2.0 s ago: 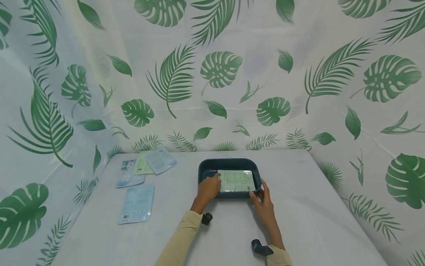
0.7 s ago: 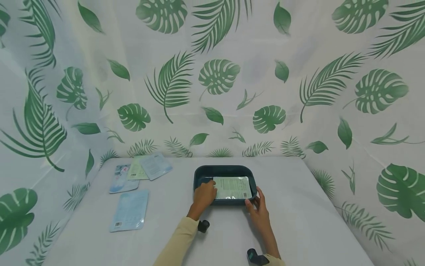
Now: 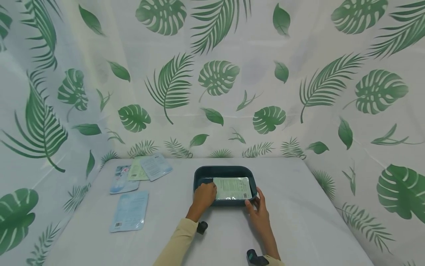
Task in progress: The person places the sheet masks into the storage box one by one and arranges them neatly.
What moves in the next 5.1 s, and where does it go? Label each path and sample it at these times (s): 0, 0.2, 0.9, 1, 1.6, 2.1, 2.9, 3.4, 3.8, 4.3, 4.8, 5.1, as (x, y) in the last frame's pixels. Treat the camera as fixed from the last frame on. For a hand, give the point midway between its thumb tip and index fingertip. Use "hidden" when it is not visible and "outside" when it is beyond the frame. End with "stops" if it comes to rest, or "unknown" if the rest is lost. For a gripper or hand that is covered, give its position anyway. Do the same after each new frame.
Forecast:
pale lavender-blue sheet mask packet: (155, 166) (155, 166) (155, 166) (155, 166) (155, 166) (155, 166) (157, 165) (157, 165) (156, 166) (157, 166) (153, 168) (145, 172)
left hand: (222, 187) (222, 186) (191, 174) (179, 177) (169, 182) (166, 181) (161, 179) (159, 179) (158, 180) (161, 178) (152, 180) (139, 180)

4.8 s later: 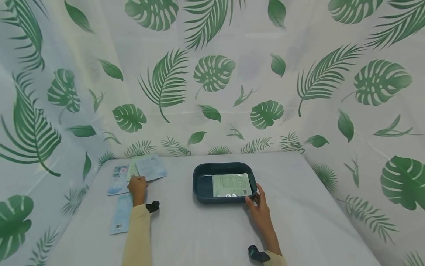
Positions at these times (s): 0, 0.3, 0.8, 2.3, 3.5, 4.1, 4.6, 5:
pale lavender-blue sheet mask packet: (151, 168) (143, 172) (141, 176) (173, 167) (215, 182) (226, 185) stops
left hand: (151, 181) (137, 181) (138, 184) (171, 167) (213, 172) (222, 179) (217, 179) (218, 186)

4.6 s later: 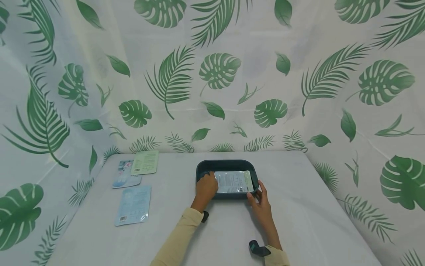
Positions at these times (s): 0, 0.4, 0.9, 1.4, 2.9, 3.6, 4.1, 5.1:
left hand: (220, 176) (220, 183) (223, 182) (223, 183) (222, 186) (223, 185) (224, 179) (159, 171)

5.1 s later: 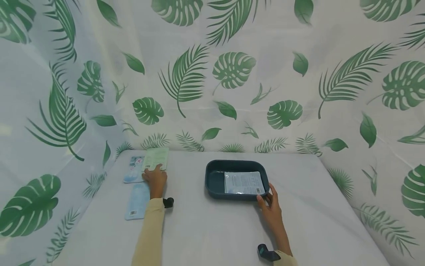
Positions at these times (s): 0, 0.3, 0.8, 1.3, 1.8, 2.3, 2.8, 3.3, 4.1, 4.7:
green sheet mask packet: (155, 159) (156, 158) (156, 159) (156, 160) (156, 162) (143, 171) (143, 170) (151, 172) (194, 165) (227, 182)
left hand: (169, 168) (163, 169) (162, 169) (156, 168) (154, 173) (134, 177) (141, 173) (149, 170) (190, 159) (230, 169)

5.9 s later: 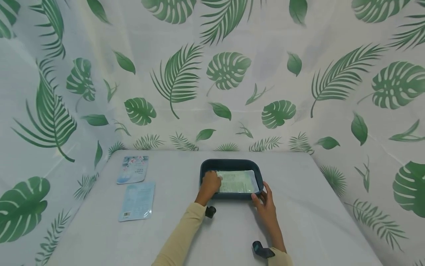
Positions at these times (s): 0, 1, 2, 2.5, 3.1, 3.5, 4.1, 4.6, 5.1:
green sheet mask packet: (235, 182) (239, 184) (241, 190) (240, 190) (240, 189) (248, 191) stops
left hand: (226, 179) (227, 182) (229, 185) (228, 185) (231, 177) (208, 172) (151, 194) (137, 204) (136, 199)

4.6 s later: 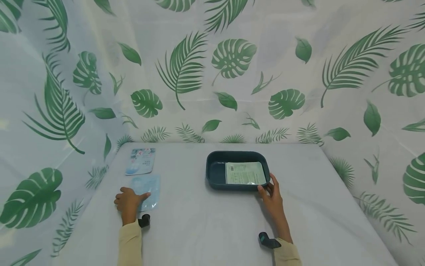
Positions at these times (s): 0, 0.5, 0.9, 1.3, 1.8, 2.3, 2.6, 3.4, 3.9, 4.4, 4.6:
light blue sheet mask packet: (143, 194) (143, 192) (152, 177) (151, 173) (174, 176) (208, 172) (223, 171) (237, 173) (244, 174) stops
left hand: (145, 193) (144, 189) (151, 177) (148, 171) (172, 172) (205, 169) (221, 166) (231, 167) (236, 171) stops

